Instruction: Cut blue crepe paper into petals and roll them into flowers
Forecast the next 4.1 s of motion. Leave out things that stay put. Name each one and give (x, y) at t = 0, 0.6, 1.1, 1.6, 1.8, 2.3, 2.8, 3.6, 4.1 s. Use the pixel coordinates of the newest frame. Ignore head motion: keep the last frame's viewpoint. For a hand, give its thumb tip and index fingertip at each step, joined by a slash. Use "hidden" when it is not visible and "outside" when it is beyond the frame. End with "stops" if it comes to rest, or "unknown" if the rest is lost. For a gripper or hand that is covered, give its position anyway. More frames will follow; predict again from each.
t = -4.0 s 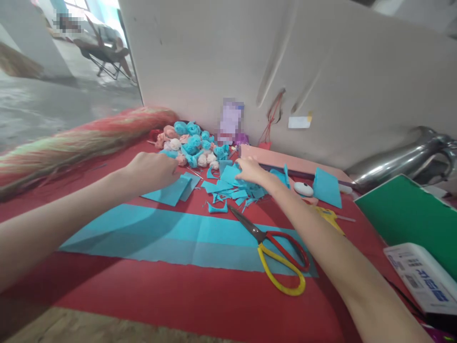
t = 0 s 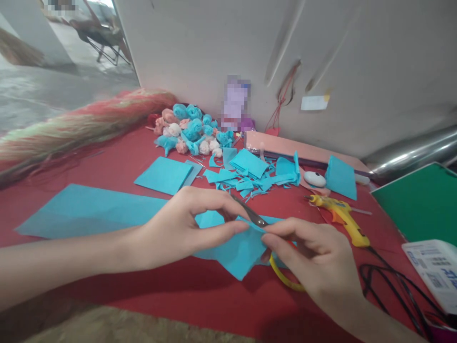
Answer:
folded blue crepe paper stack: (241, 249) (226, 268) (225, 260) (224, 259) (238, 252) (246, 247) (253, 221) (254, 273) (284, 234)
left hand: (243, 228)/(250, 229) (246, 226)/(232, 237) (247, 229)/(232, 239) (245, 231)/(224, 241) (248, 227)/(229, 240) (250, 243)/(238, 241) (247, 234)/(239, 231) (249, 291)/(253, 315) (251, 285)/(237, 320)
right hand: (260, 236)/(259, 246) (242, 240)/(247, 252) (237, 240)/(232, 256) (239, 238)/(244, 259) (247, 230)/(260, 252) (252, 217)/(250, 235) (257, 215)/(253, 219) (245, 235)/(246, 243) (286, 197)/(282, 208)

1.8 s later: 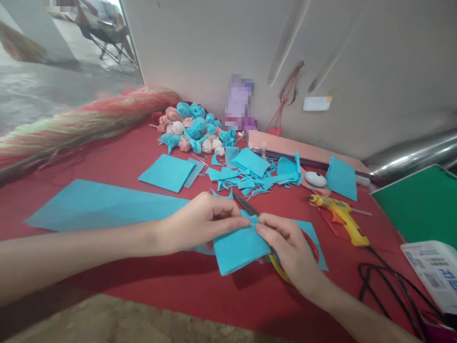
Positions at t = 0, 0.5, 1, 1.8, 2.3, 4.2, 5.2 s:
scissors with red and yellow handles: (270, 229) (270, 229) (270, 229) (270, 229) (270, 229) (295, 210) (320, 210)
folded blue crepe paper stack: (241, 247) (248, 242) (255, 217) (256, 266) (285, 230) (219, 159) (255, 216)
left hand: (250, 223)/(231, 235) (252, 238)/(240, 236) (250, 229)/(241, 226) (251, 283)/(254, 306) (253, 277)/(239, 310) (229, 169)/(222, 175) (248, 220)/(274, 213)
right hand: (250, 226)/(262, 247) (254, 213)/(252, 231) (259, 211)/(255, 215) (247, 230)/(248, 238) (288, 194)/(284, 205) (278, 214)/(273, 194) (276, 221)/(288, 206)

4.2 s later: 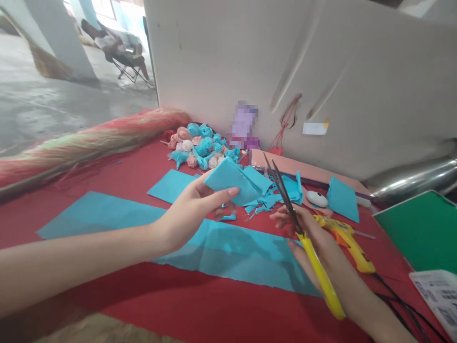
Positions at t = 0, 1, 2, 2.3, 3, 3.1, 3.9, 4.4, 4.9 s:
scissors with red and yellow handles: (299, 232) (324, 234) (335, 230) (338, 233) (334, 237) (332, 238) (332, 238) (331, 236) (328, 237)
folded blue crepe paper stack: (232, 182) (263, 237) (262, 216) (268, 230) (269, 230) (269, 230) (265, 226) (263, 220) (265, 225)
left hand: (241, 192)/(233, 197) (258, 240)/(282, 235) (247, 225)/(278, 212) (250, 233)/(269, 228) (252, 234)/(272, 220) (250, 235)/(268, 223) (249, 230)/(262, 223) (248, 224)/(258, 217) (248, 228)/(259, 213)
right hand: (283, 235)/(278, 215) (283, 243)/(294, 228) (340, 228)/(321, 213) (347, 223)/(327, 215) (346, 224)/(326, 220) (347, 223)/(325, 221) (350, 223)/(330, 224) (354, 223)/(329, 224) (340, 229)/(318, 218)

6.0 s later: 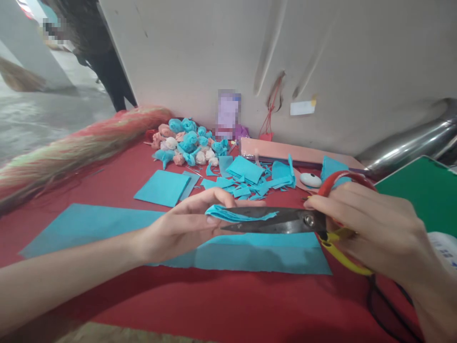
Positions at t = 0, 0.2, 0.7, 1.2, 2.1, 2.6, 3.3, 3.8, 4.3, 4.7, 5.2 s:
scissors with red and yellow handles: (314, 221) (314, 219) (307, 223) (304, 231) (303, 232) (299, 235) (303, 230) (299, 231) (297, 233) stops
folded blue crepe paper stack: (239, 215) (239, 212) (232, 222) (233, 227) (236, 236) (234, 238) (224, 235) stops
left hand: (220, 221)/(235, 212) (222, 222)/(246, 202) (230, 237)/(257, 241) unknown
right hand: (330, 210)/(308, 207) (331, 208)/(308, 206) (326, 212)/(302, 209) (320, 221)/(295, 214) (319, 219)/(294, 215) (309, 226)/(288, 216) (315, 225)/(291, 216) (310, 221)/(288, 215) (310, 224)/(287, 216) (308, 225)/(285, 220) (303, 232)/(280, 220)

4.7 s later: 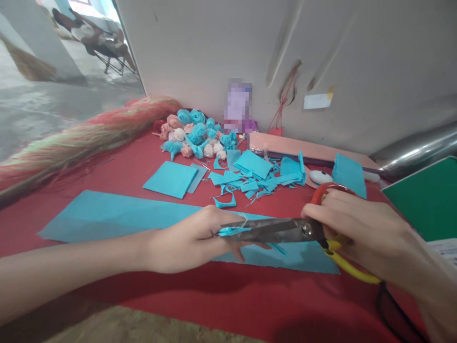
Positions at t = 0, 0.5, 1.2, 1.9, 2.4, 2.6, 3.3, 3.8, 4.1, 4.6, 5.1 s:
scissors with red and yellow handles: (313, 230) (310, 231) (312, 229) (307, 229) (308, 231) (309, 226) (315, 190) (286, 205) (295, 200) (295, 210) (301, 207)
folded blue crepe paper stack: (236, 231) (236, 230) (235, 229) (235, 226) (236, 230) (236, 226) (241, 191) (254, 211) (248, 220) stops
left hand: (247, 241)/(256, 263) (251, 240)/(253, 268) (246, 242)/(259, 267) (250, 238)/(267, 267) (248, 244)/(249, 264) (251, 237)/(260, 256) (215, 216)/(258, 171) (247, 219)/(256, 176) (249, 220)/(246, 188) (257, 228)/(253, 221) (258, 230)/(258, 248)
right hand: (325, 222)/(301, 215) (319, 229)/(295, 215) (321, 226)/(293, 214) (319, 225)/(295, 218) (318, 233)/(290, 215) (324, 227)/(295, 213) (291, 197)/(293, 192) (256, 223)/(263, 207) (266, 217)/(274, 202) (263, 228)/(275, 207) (267, 225)/(277, 204)

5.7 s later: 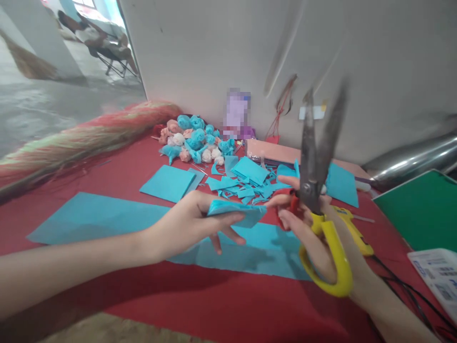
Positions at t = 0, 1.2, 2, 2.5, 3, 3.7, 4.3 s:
scissors with red and yellow handles: (312, 203) (312, 217) (318, 213) (309, 217) stops
folded blue crepe paper stack: (237, 212) (228, 208) stops
left hand: (247, 220)/(252, 227) (231, 217)/(245, 218) (235, 216)/(252, 214) (237, 215)/(247, 221) (233, 218)/(252, 208) (233, 217)/(253, 210) (234, 218)/(250, 215)
right hand: (283, 209)/(277, 185) (325, 213)/(299, 203) (325, 213)/(299, 201) (315, 220)/(290, 203) (317, 212)/(295, 204) (320, 214)/(300, 209) (320, 214)/(296, 205)

